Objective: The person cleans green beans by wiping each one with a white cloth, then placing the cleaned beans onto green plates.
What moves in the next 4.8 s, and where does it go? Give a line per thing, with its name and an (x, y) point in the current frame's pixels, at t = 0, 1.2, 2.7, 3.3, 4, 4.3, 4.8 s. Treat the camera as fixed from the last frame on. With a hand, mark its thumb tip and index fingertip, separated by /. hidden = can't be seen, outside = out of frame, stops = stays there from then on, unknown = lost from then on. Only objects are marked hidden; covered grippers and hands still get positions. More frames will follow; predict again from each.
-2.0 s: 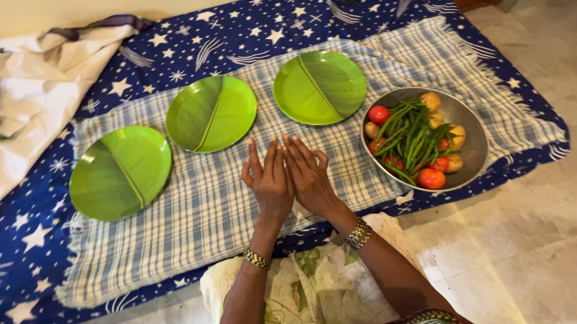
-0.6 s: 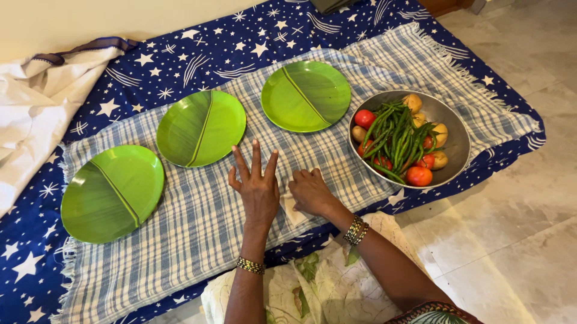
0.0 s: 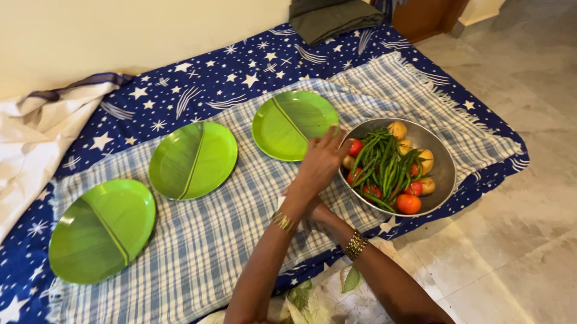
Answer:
small white cloth: (283, 200) (304, 202) (272, 185) (273, 184) (278, 193) (272, 193) (286, 187)
green bean: hidden (309, 149) (264, 179) (262, 181) (262, 180) (257, 176) (261, 179)
left hand: (339, 154)/(349, 137) (313, 152)/(314, 150) (257, 192)/(267, 188) (278, 194)/(271, 184) (247, 189)/(261, 191) (244, 193)/(257, 187) (279, 195)/(276, 193)
right hand: (285, 203)/(287, 188) (300, 180)/(299, 176) (273, 195)/(265, 188) (268, 214)/(264, 186) (291, 184)/(287, 182) (293, 186)/(279, 179) (296, 184)/(295, 166)

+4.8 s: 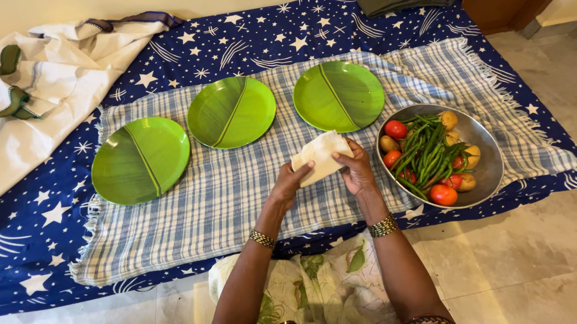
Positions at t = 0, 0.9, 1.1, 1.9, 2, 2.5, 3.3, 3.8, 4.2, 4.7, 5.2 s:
small white cloth: (321, 157) (332, 149) (302, 157) (314, 157) (319, 154) (322, 153) (352, 139) (320, 151) (345, 140) (316, 150) (344, 140)
green bean: (297, 145) (306, 152) (308, 140) (330, 144) (332, 138) (340, 141) (344, 164) (334, 138) (339, 163) (333, 136) (338, 165)
left hand: (312, 164)/(308, 162) (307, 163)/(308, 154) (300, 162)/(302, 152) (313, 174)/(315, 171) (318, 173)/(320, 169) (311, 165)/(317, 164) (332, 178)/(333, 182) (318, 167)/(323, 176) (329, 175)/(333, 186) (311, 169)/(310, 168) (329, 174)/(327, 180)
right hand: (334, 155)/(334, 138) (342, 150)/(332, 146) (303, 170)/(298, 147) (323, 155)/(314, 153) (330, 152)/(319, 152) (327, 154)/(318, 151) (361, 138)/(352, 136) (327, 150)/(316, 152) (356, 140)/(343, 140) (320, 153)/(313, 148) (352, 139)/(341, 138)

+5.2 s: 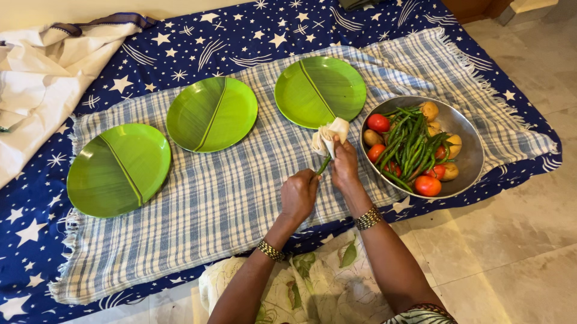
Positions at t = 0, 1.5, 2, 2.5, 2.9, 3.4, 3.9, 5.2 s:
small white cloth: (330, 137) (294, 151) (318, 140) (324, 138) (336, 132) (299, 144) (298, 149) (318, 141)
green bean: (325, 163) (308, 135) (307, 157) (314, 160) (284, 137) (283, 137) (315, 133) (144, 171)
left hand: (316, 172)/(315, 179) (295, 167)/(292, 173) (296, 168)/(295, 171) (309, 172)/(304, 175) (284, 155)/(285, 163) (281, 153)/(282, 154) (293, 166)/(293, 155) (239, 141)/(224, 134)
right hand: (338, 136)/(327, 135) (298, 155)/(289, 156) (323, 142)/(314, 146) (328, 139)/(320, 140) (335, 136)/(327, 134) (310, 149)/(294, 150) (307, 153)/(297, 151) (327, 139)/(320, 135)

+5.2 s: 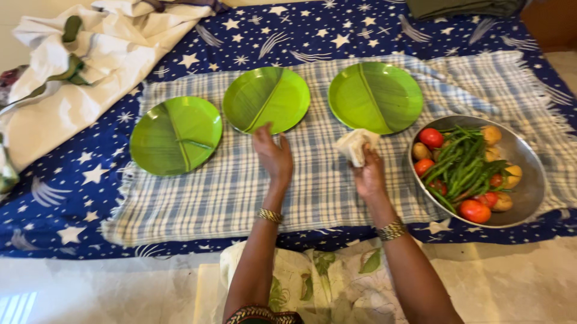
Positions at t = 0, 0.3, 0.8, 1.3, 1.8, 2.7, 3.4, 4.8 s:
small white cloth: (357, 145) (330, 151) (331, 154) (337, 148) (320, 153) (370, 141) (325, 158) (324, 155)
green bean: hidden hidden hidden (416, 134) (338, 147) (352, 161) (339, 140) (340, 141)
left hand: (282, 133)/(270, 124) (389, 151)/(391, 136) (424, 182)/(422, 178) (405, 148)/(405, 144) (321, 162)/(322, 157) (337, 171)/(339, 172) (322, 171)/(324, 172) (325, 173)/(323, 173)
right hand: (367, 144)/(360, 140) (353, 158)/(343, 150) (348, 151)/(335, 153) (355, 160)/(347, 151) (331, 161)/(321, 153) (385, 141)/(371, 139) (334, 155)/(325, 158) (333, 155)/(324, 155)

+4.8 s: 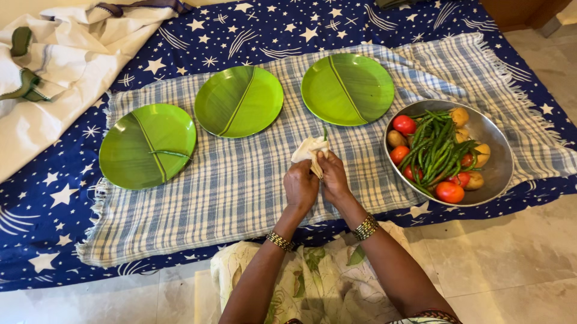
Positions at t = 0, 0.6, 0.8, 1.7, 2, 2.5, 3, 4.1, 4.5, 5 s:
small white cloth: (310, 152) (359, 133) (355, 134) (318, 149) (326, 145) (355, 133) (321, 149) (328, 138) (327, 139) (302, 150)
green bean: (325, 137) (328, 157) (311, 149) (328, 136) (326, 166) (332, 153) (315, 139) (312, 142) (318, 141) (293, 137)
left hand: (312, 170)/(311, 170) (309, 166)/(307, 169) (303, 158)/(299, 161) (320, 171)/(318, 169) (325, 172)/(320, 173) (321, 171)/(318, 176) (307, 159)/(306, 158) (311, 160)/(313, 161) (318, 162)/(317, 160) (309, 162)/(309, 159)
right hand: (319, 151)/(310, 152) (369, 136)/(361, 133) (372, 132)/(365, 130) (328, 145)/(318, 143) (339, 141)/(329, 139) (369, 131)/(357, 129) (357, 136)/(328, 138) (344, 140)/(330, 138) (341, 146)/(328, 137) (308, 161)/(300, 147)

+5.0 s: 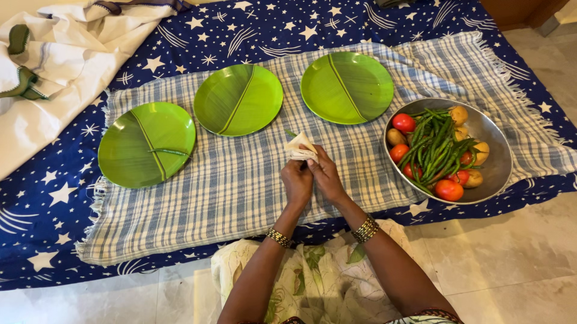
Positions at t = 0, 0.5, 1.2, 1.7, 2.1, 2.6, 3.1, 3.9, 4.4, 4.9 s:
small white cloth: (301, 148) (322, 143) (342, 136) (318, 149) (307, 155) (311, 154) (316, 149) (291, 156) (305, 160) (308, 149)
green bean: (292, 136) (330, 163) (176, 139) stops
green bean: hidden hidden hidden hidden hidden (419, 124) (386, 131) (333, 154) (306, 165) (318, 129)
left hand: (309, 161)/(309, 157) (325, 173)/(324, 175) (196, 146)/(189, 150) (296, 143)/(285, 128) (442, 167)/(439, 162) (425, 143)/(418, 143) (382, 143)/(377, 139) (276, 145)/(279, 147) (282, 145)/(287, 144) (303, 158)/(300, 159)
right hand: (308, 159)/(299, 145) (331, 146)/(324, 143) (354, 134)/(348, 131) (329, 147)/(325, 146) (319, 148)/(309, 150) (325, 146)/(314, 146) (339, 150)/(326, 143) (300, 165)/(294, 156) (316, 151)/(305, 158) (316, 152)/(306, 149)

